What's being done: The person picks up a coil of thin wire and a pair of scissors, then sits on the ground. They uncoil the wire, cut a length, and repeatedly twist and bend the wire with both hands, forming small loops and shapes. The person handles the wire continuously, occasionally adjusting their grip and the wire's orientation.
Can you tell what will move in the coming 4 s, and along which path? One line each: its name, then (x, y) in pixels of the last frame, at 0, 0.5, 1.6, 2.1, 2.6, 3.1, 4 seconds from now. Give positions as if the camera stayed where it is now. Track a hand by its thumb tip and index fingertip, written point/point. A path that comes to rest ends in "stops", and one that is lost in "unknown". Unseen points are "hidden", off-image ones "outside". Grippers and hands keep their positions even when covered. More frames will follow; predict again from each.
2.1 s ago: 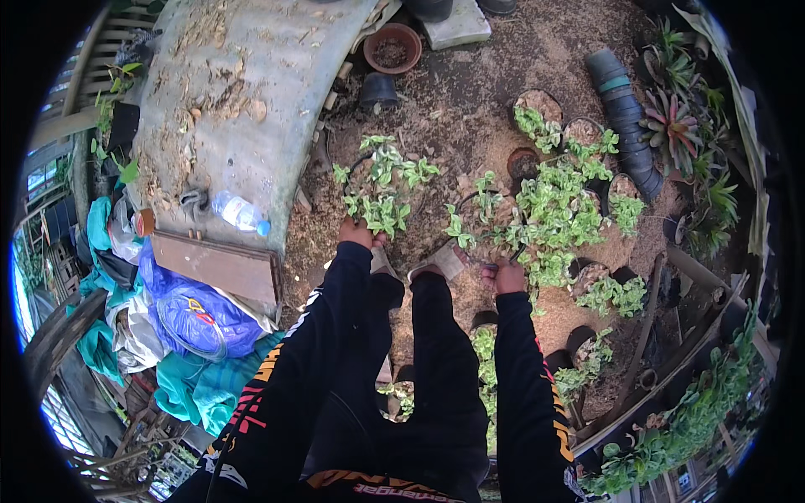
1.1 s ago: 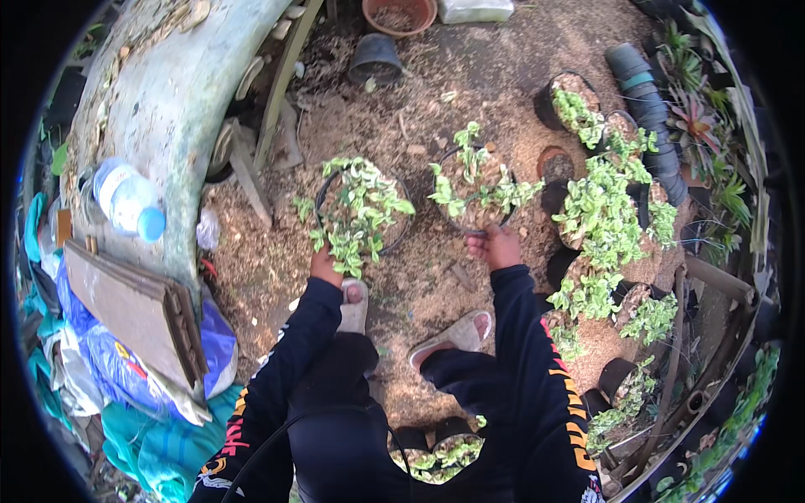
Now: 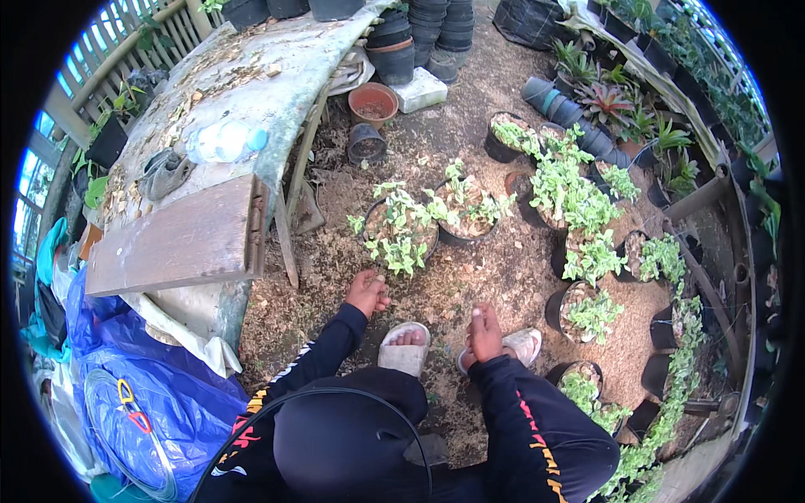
black pot with leafy variegated plant: (400, 231) (387, 226) stops
small wooden-handled tool: hidden hidden hidden (404, 307) (429, 279) (406, 311) hidden
left hand: (380, 276)/(371, 270) (336, 232)/(340, 225) (386, 266)/(396, 258) (384, 274)/(396, 266) (338, 258)/(350, 255) (384, 288)/(388, 277) (381, 268)/(389, 263)
right hand: (476, 313)/(474, 308) (439, 306)/(433, 302) (397, 270)/(395, 272) (395, 271)/(389, 280) (424, 245)/(421, 252) (402, 276)/(400, 281) (390, 269)/(387, 276)

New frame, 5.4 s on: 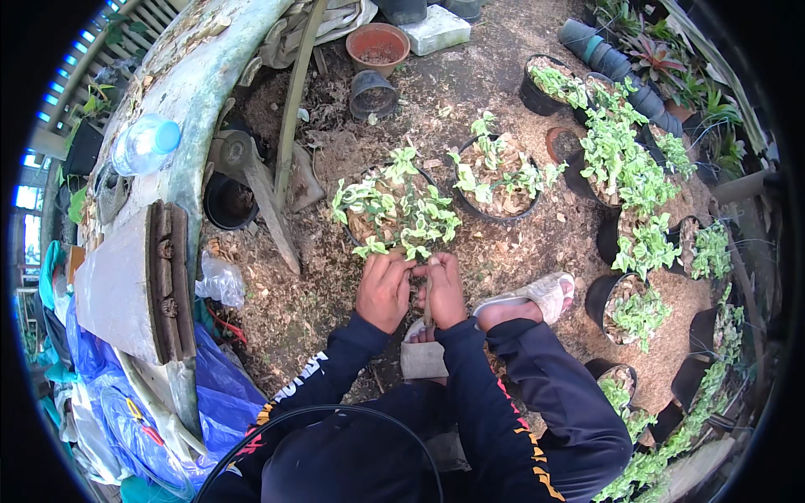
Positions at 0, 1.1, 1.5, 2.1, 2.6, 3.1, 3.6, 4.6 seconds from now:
black pot with leafy variegated plant: (395, 211) (394, 209) (401, 205) (406, 123) stops
black pot with sparse variegated plant: (498, 177) (498, 177) (498, 177) (492, 194) (425, 218) (425, 214) (426, 212) (415, 221)
small wooden-handled tool: (428, 302) (466, 299) (478, 298) hidden hidden hidden hidden (476, 299)
left hand: (402, 278)/(407, 265) (395, 259)/(400, 258) (403, 261)/(404, 256) (396, 175)/(402, 168) (369, 274)/(376, 258) (431, 264)/(438, 254) (422, 262)/(433, 253) (367, 259)/(388, 257)
right hand: (427, 259)/(429, 258) (407, 256)/(403, 275) (498, 243)/(485, 254) (509, 232)/(509, 233) (453, 245)/(456, 240) (440, 271)/(435, 269) (434, 267)/(432, 267) (485, 245)/(468, 258)

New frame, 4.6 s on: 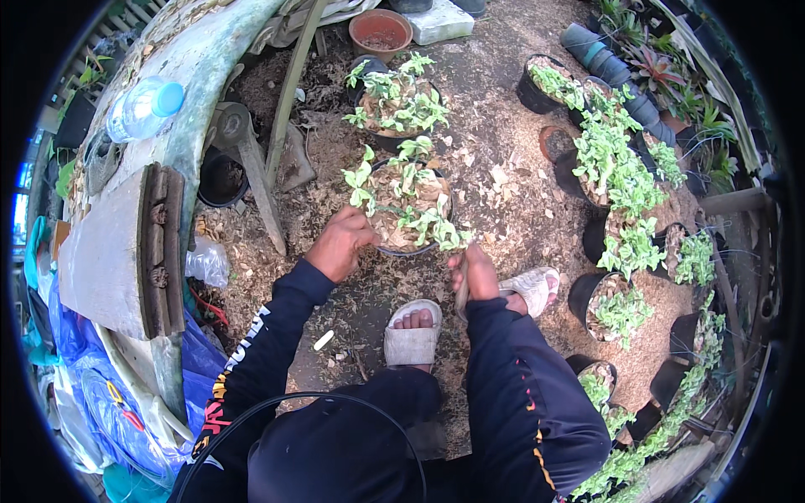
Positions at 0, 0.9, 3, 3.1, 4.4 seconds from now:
black pot with sparse variegated plant: (406, 206) (390, 201) (373, 211) stops
small wooden-handled tool: (462, 288) hidden (408, 304) (413, 306) hidden
left hand: (355, 242)/(376, 241) (396, 252)/(402, 241) (394, 302)/(396, 295) (394, 295)/(396, 288) (383, 254)/(391, 249)
right hand: (473, 235)/(456, 247) (405, 256)/(403, 255) (407, 258)/(406, 261) (410, 260)/(409, 262) (395, 258)/(391, 261)

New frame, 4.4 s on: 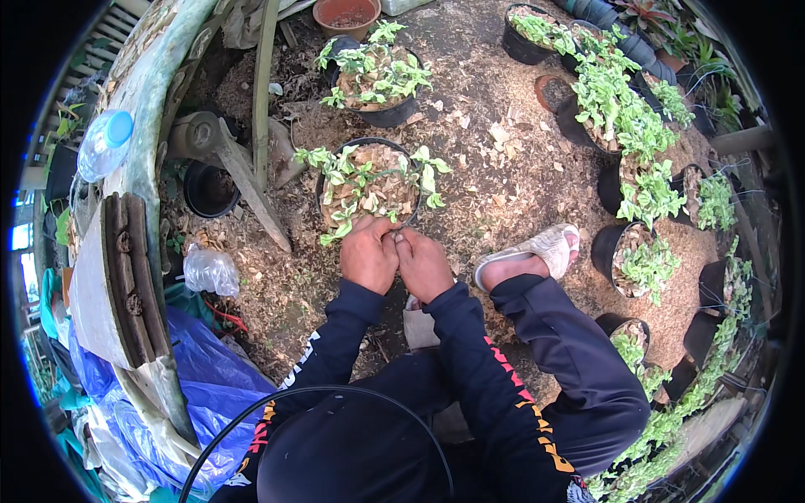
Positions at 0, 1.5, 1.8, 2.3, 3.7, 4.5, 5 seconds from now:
black pot with sparse variegated plant: (369, 187) (375, 184) (374, 186) (478, 110) (461, 43) stops
small wooden-handled tool: hidden (482, 301) (482, 293) (474, 283) hidden hidden hidden
left hand: (387, 234)/(395, 228) (380, 258)/(380, 251) (355, 223)/(360, 220) (449, 135)/(452, 137) (375, 305)/(375, 305) unknown
right hand: (401, 236)/(398, 240) (474, 263)/(474, 268) (472, 253)/(472, 260) (474, 247)/(474, 242) (523, 234)/(524, 241) (535, 241)/(535, 237) (530, 267)/(529, 265)

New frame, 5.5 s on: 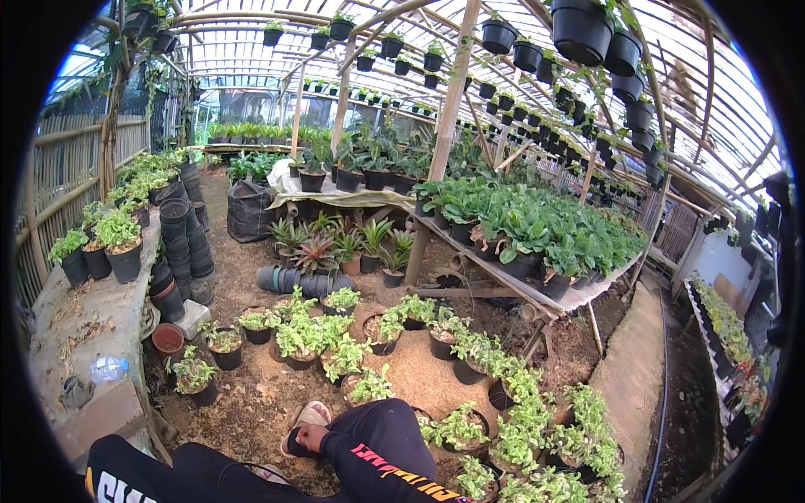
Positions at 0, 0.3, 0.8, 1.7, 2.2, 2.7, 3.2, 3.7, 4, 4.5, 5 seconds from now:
scissors with red and yellow handles: hidden hidden hidden hidden (83, 454) (94, 417) stops
left hand: outside outside (235, 460)/(218, 441) unknown
right hand: (296, 439)/(300, 441) (294, 445)/(297, 444) (309, 419)/(310, 421) (297, 435)/(301, 432) (294, 429)/(299, 428) (270, 413)/(276, 414) (188, 463)/(154, 455) unknown

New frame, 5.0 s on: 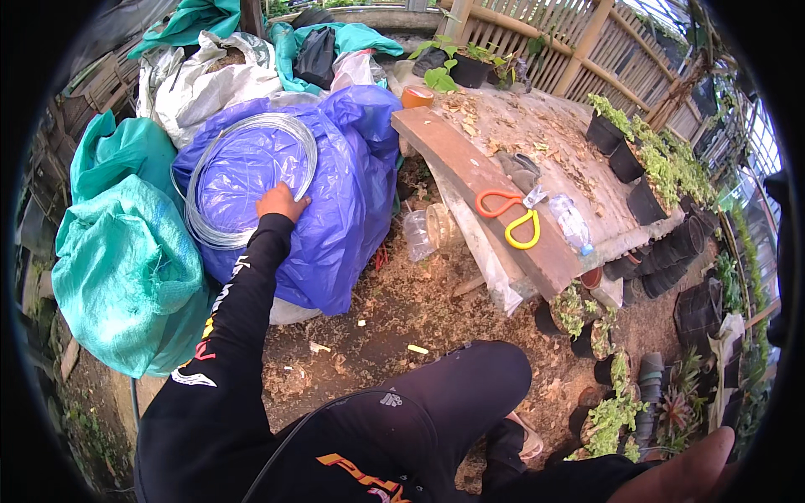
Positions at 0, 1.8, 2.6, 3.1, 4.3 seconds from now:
coil of thin silver wire: (252, 180) hidden (507, 394) (490, 364) (463, 367)

